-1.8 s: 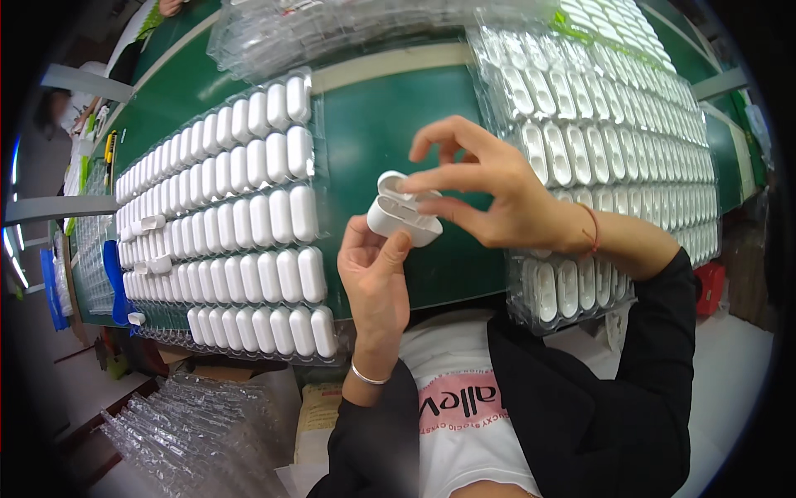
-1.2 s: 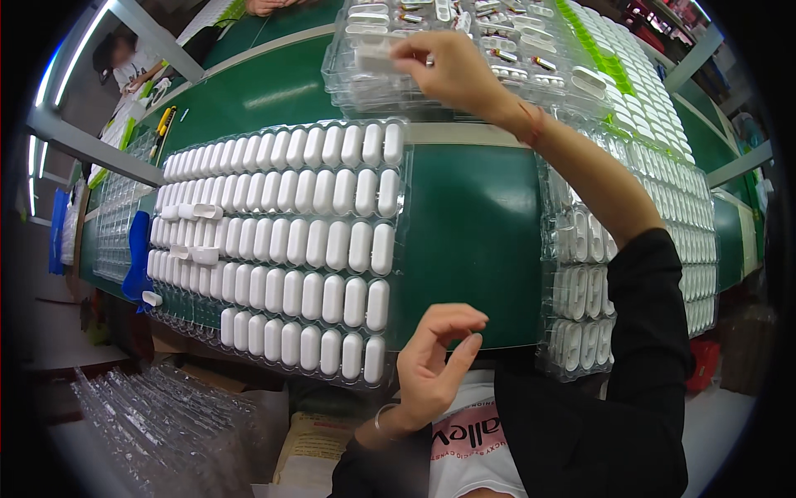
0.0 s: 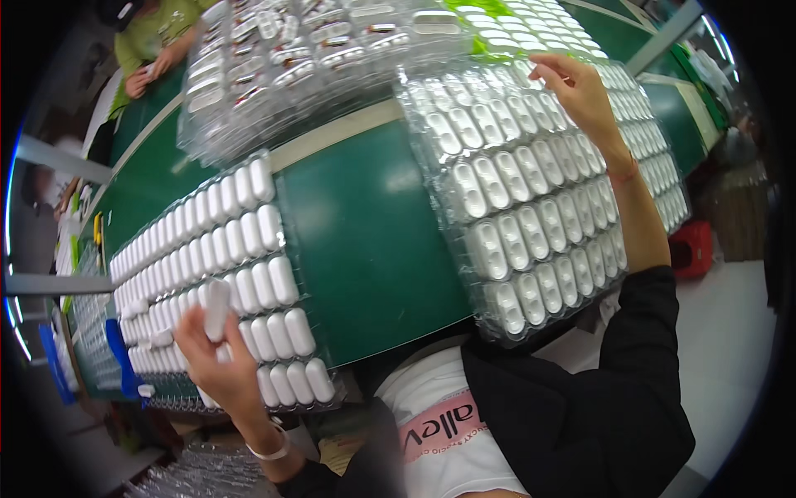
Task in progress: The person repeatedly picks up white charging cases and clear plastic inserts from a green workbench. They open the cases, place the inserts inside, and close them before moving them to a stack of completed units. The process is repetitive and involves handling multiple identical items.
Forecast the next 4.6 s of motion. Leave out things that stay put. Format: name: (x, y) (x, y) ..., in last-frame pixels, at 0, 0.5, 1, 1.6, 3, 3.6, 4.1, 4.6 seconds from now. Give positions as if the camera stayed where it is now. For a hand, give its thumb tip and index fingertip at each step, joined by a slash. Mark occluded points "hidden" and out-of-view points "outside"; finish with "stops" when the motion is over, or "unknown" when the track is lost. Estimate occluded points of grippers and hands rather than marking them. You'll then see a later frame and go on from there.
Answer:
white charging case body: (216, 309) (377, 278) (379, 296) (368, 296) (355, 296) (356, 290) (358, 293) (364, 286)
white charging case lid: hidden hidden (522, 60) (372, 255) (369, 263) stops
left hand: (229, 318)/(206, 311) (362, 308)/(366, 286) (375, 302)/(377, 272) (354, 294)/(352, 259) (364, 299)/(337, 291) (365, 296)/(341, 283) (342, 301)/(336, 276) (349, 294)/(341, 267)
right hand: (538, 73)/(530, 63) (513, 75)/(524, 72) (508, 68)/(513, 71) (378, 255)/(368, 246) (382, 276)/(364, 260) (383, 273)/(365, 258) (383, 266)/(367, 256) (383, 269)/(370, 262)

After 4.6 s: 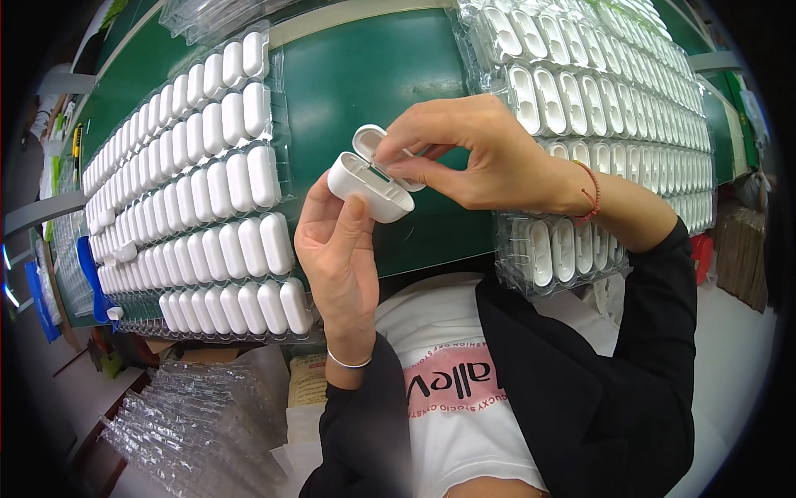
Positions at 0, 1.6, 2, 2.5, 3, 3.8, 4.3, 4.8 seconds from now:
white charging case body: (369, 190) (240, 62) outside stops
white charging case lid: (383, 153) (225, 37) outside stops
white charging case body: (126, 251) (126, 251) (126, 251) (131, 250) (139, 205) (404, 212) (417, 195) (383, 171)
white charging case lid: hidden hidden hidden hidden hidden (606, 19) (472, 46) (418, 126)
left hand: (348, 197)/(342, 162) (353, 238)/(320, 199) (322, 301)/(304, 285) (126, 254)/(118, 265) (142, 202)/(132, 193) (399, 237)/(406, 219) (417, 213)/(409, 174) (387, 189)/(367, 146)
right hand: (401, 170)/(386, 157) (283, 69)/(270, 57) outside (397, 33)/(376, 24) (629, 18)/(622, 15) (603, 15)/(610, 20) (479, 36)/(459, 36) (428, 131)/(411, 117)

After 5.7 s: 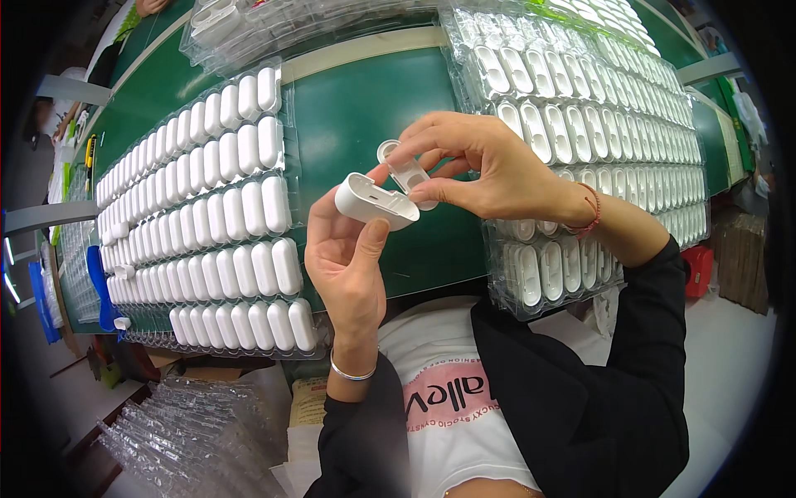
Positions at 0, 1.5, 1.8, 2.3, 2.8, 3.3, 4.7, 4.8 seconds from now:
white charging case body: (376, 203) (387, 204) (375, 206) (392, 202) (409, 204) (406, 207) outside outside
white charging case lid: (407, 173) (410, 174) (408, 171) (408, 174) (406, 171) (402, 172) outside outside
left hand: (378, 218)/(353, 179) (389, 217)/(362, 180) (374, 222)/(352, 184) (386, 214)/(375, 183) (410, 221)/(386, 186) (401, 224)/(381, 180) (369, 280)/(371, 263) (344, 289)/(346, 275)
right hand: (419, 193)/(397, 161) (421, 191)/(395, 162) (421, 187)/(398, 161) (417, 187)/(398, 171) (420, 182)/(413, 177) (420, 191)/(403, 173) outside outside

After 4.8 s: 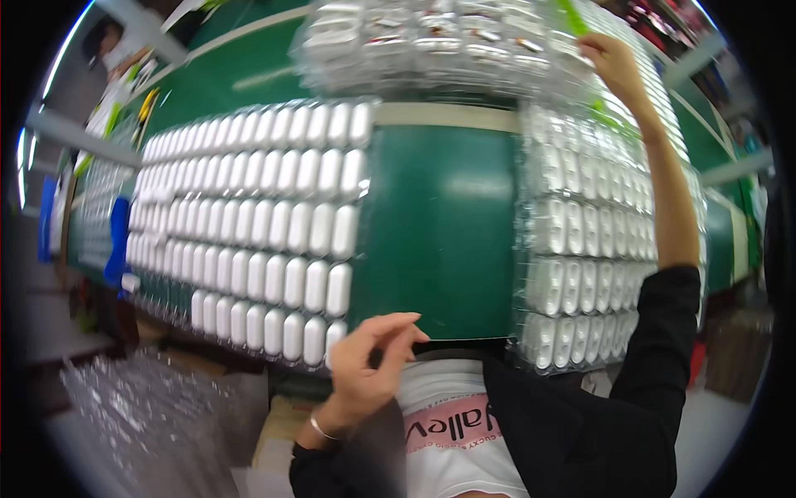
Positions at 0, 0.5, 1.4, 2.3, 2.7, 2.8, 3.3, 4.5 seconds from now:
white charging case body: (154, 239) (148, 237) (433, 274) (455, 260) (451, 263) (452, 263) (466, 265) (427, 282)
white charging case lid: hidden hidden (551, 164) (547, 166) (547, 164) (549, 166) (563, 186) (459, 252)
left hand: (393, 324)/(400, 312) (158, 224)/(150, 231) (419, 294)/(439, 276) (435, 275)/(442, 248) (428, 278)/(436, 250) (429, 281)/(438, 249) (452, 275)/(462, 246) (427, 292)/(406, 257)
right hand: (585, 48)/(579, 42) (565, 174)/(560, 166) (559, 164)/(565, 150) (551, 168)/(562, 166) (538, 169)/(560, 164) (539, 168)/(558, 156) (561, 170)/(556, 152) (468, 279)/(450, 244)

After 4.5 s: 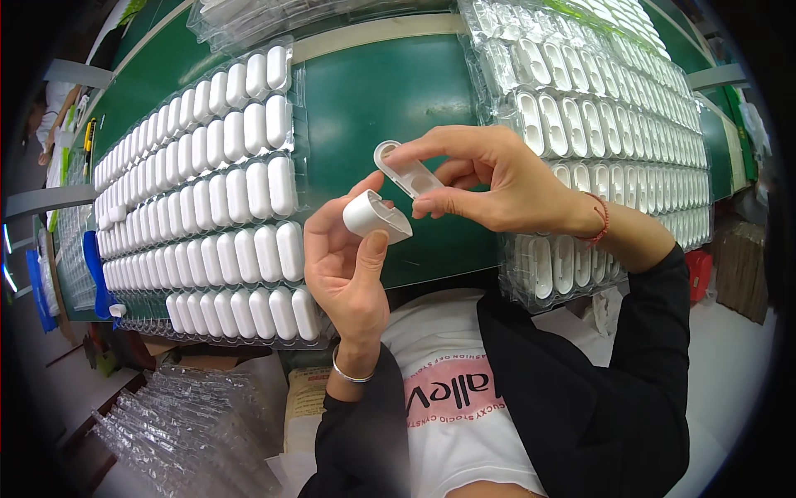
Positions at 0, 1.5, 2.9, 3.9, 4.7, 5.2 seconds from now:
white charging case body: (376, 217) (379, 210) (394, 209) (404, 215) outside outside
white charging case lid: (408, 172) (409, 174) (414, 179) (412, 180) outside outside
left hand: (380, 229)/(348, 194) (365, 221)/(350, 185) (379, 222)/(360, 182) (397, 231)/(375, 186) (408, 224)/(398, 197) (302, 269)/(298, 257)
right hand: (426, 202)/(394, 165) (424, 192)/(407, 167) (422, 194)/(406, 175) (427, 195)/(425, 185) outside outside

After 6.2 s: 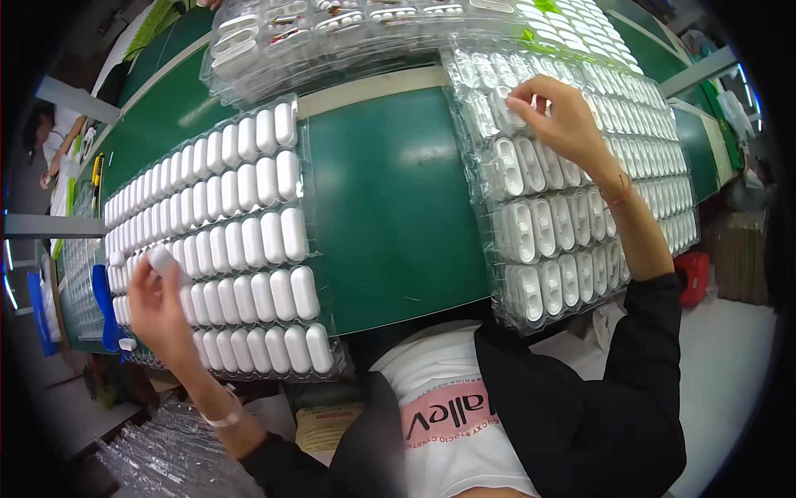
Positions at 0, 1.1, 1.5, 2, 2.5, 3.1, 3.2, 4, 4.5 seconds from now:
white charging case body: (163, 261) (394, 250) (391, 252) (404, 249) (416, 253) (386, 239) (387, 229) outside hidden
white charging case lid: (507, 108) (417, 221) (416, 222) (417, 223) (422, 222) (392, 209) (395, 200) outside hidden
left hand: (167, 264)/(149, 252) (401, 263)/(368, 230) (392, 265)/(367, 232) (397, 257)/(379, 224) (416, 267)/(397, 234) (390, 252)/(373, 224) (387, 243)/(372, 217) (415, 251)/(414, 239) (304, 338)/(298, 330)
right hand: (517, 102)/(521, 98) (432, 241)/(413, 220) (430, 236)/(414, 220) (428, 234)/(415, 223) (436, 235)/(436, 233) (428, 250)/(410, 233) (424, 249)/(410, 233) outside (512, 48)/(512, 40)

